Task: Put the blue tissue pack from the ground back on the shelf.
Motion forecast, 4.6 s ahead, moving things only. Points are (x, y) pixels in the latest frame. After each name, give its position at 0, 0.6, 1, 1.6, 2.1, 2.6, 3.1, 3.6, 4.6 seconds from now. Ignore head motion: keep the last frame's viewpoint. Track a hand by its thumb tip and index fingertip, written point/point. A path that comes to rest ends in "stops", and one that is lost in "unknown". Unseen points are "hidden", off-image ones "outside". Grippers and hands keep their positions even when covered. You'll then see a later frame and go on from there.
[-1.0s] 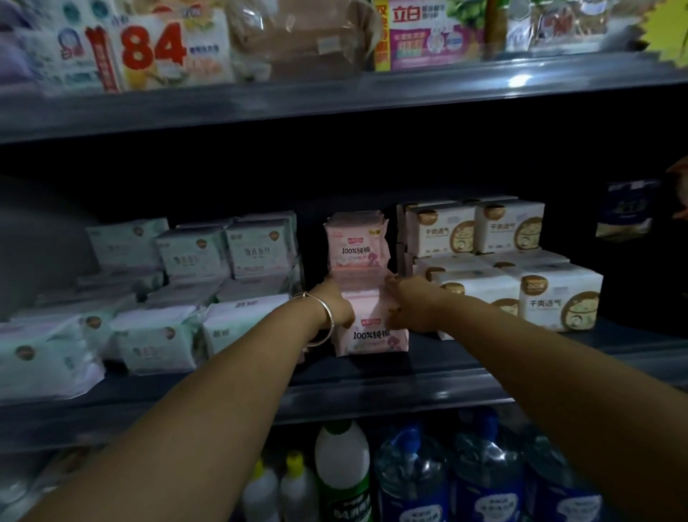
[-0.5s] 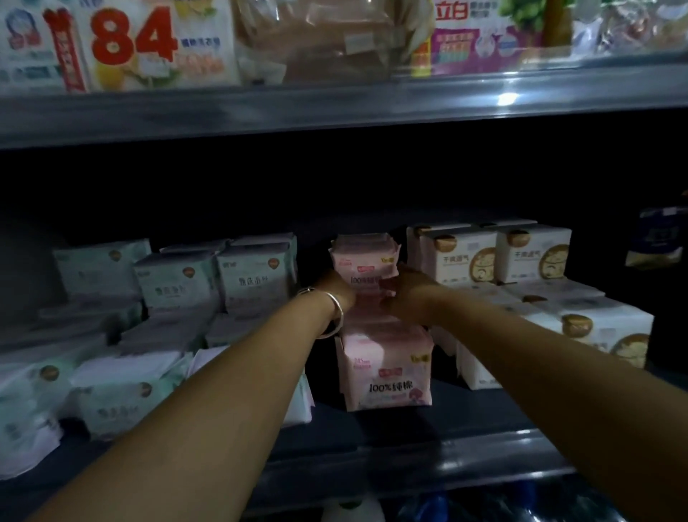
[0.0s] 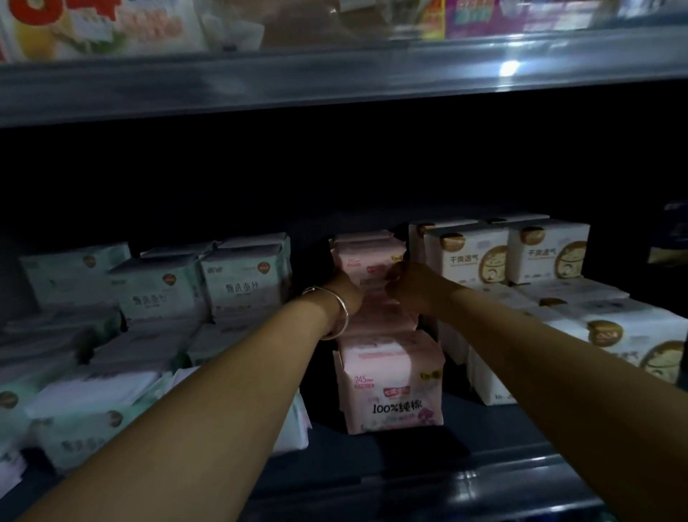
pale green pad pack: (286, 422) (286, 422) (286, 422) (286, 422) (252, 396) (244, 390) (245, 391) (240, 393) (205, 397)
pale green pad pack: (91, 418) (91, 418) (91, 418) (91, 418) (91, 418) (72, 460) (100, 426) (128, 417) (143, 415)
pale green pad pack with heart logo: (159, 291) (159, 291) (159, 291) (159, 291) (159, 291) (159, 291) (159, 291) (159, 291) (174, 288)
left hand: (357, 288)/(350, 266) (354, 316)/(362, 323) (347, 323)/(358, 320) (344, 308)/(354, 309) (192, 355)/(214, 325) (123, 398)/(165, 353) (122, 433)/(133, 356) (141, 433)/(158, 337) (157, 292)/(126, 245)
right hand: (387, 286)/(387, 282) (398, 308)/(395, 312) (392, 304)/(388, 313) (395, 300)/(391, 298) (261, 399)/(263, 332) (209, 407)/(238, 354) (206, 431)/(232, 342) (221, 427)/(237, 353) (233, 284)/(258, 256)

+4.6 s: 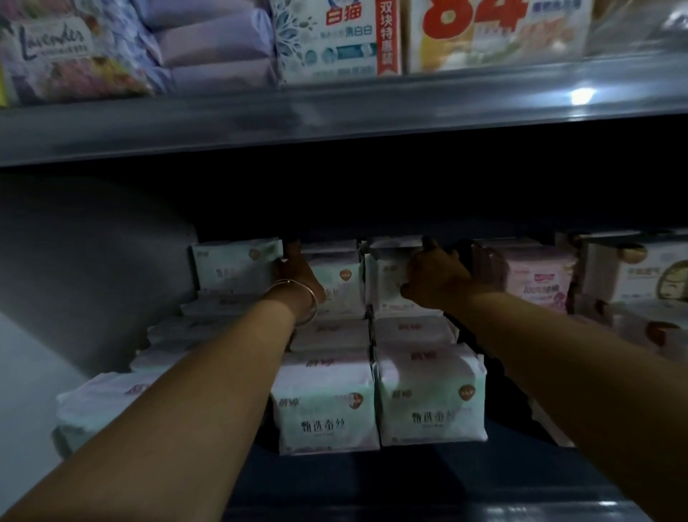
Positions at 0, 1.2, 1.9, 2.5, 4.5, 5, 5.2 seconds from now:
wide pale green pad pack: (102, 407) (102, 407) (102, 407) (198, 400) (195, 410) (181, 418) (181, 418)
left hand: (321, 288)/(290, 242) (335, 297)/(320, 242) (317, 304)/(309, 267) (103, 450)/(129, 349) unknown
right hand: (399, 285)/(414, 259) (384, 292)/(379, 252) (339, 310)/(350, 256) (152, 457)/(216, 388) (170, 441)/(221, 333) (195, 335)/(219, 325) (239, 305)/(255, 302)

